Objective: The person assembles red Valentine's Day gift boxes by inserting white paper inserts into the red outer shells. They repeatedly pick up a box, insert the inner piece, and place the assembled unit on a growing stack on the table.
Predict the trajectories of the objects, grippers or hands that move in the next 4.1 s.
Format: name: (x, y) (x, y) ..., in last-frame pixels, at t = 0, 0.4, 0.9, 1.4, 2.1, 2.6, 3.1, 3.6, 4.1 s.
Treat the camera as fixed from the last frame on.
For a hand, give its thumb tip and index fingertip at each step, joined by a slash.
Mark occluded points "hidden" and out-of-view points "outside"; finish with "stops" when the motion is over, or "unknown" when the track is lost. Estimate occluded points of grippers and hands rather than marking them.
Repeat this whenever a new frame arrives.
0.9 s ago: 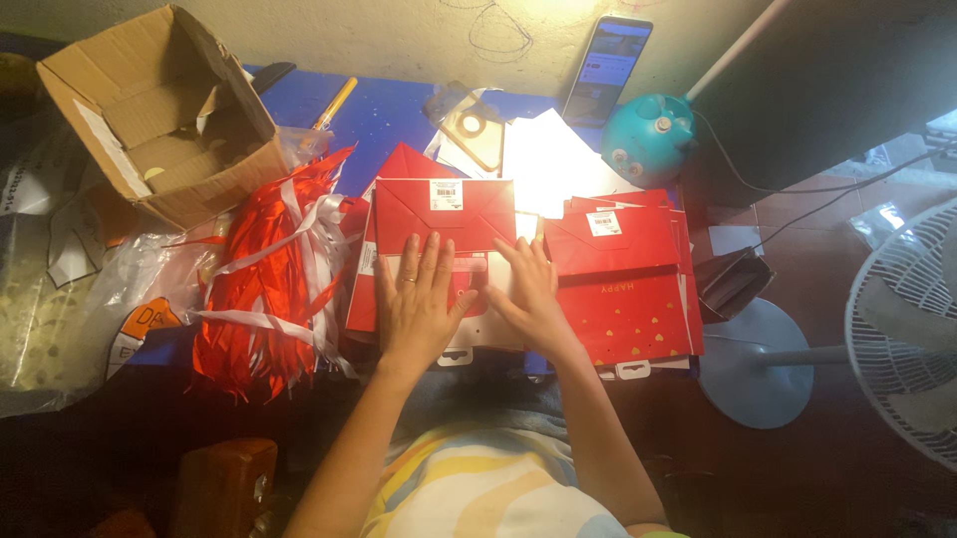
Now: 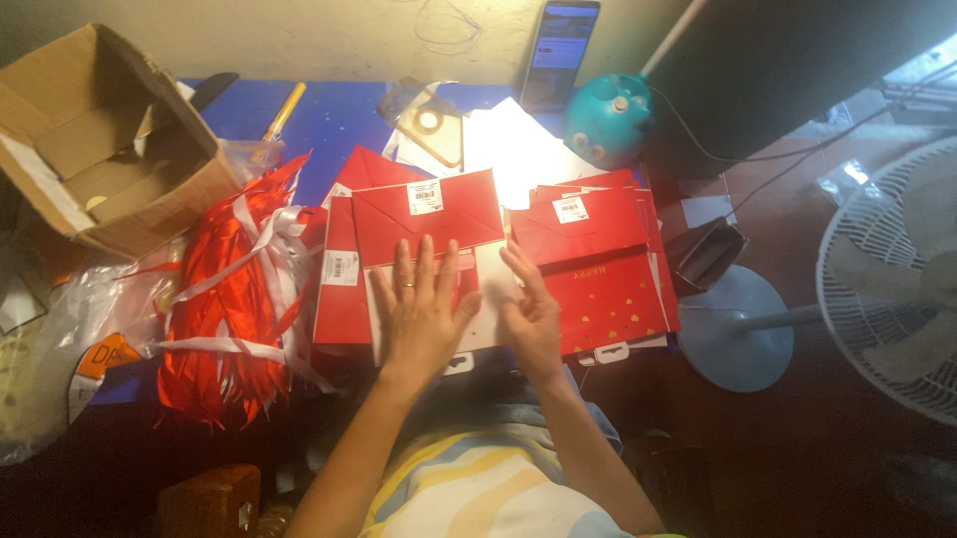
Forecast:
red and white Valentine gift bag: (434, 260) (576, 259) (585, 261) stops
red and white Valentine gift bag: (356, 275) (356, 275) (356, 275) (400, 268) (362, 269) (362, 252) (383, 248) (402, 287) (403, 318)
left hand: (482, 296)/(451, 241) (582, 335)/(581, 272) (567, 354)/(568, 312) (501, 335)/(482, 261) (433, 336)/(427, 305) (421, 309)/(425, 298) (382, 294)/(387, 259) (321, 256)/(311, 245) (328, 289)/(315, 277)
right hand: (506, 303)/(508, 251) (656, 288)/(661, 246) (568, 283)/(568, 251) (558, 281)/(559, 254) (513, 283)/(523, 239) (452, 342)/(453, 333) (427, 306)/(416, 290) (567, 248)/(565, 236) (508, 171)/(540, 181)

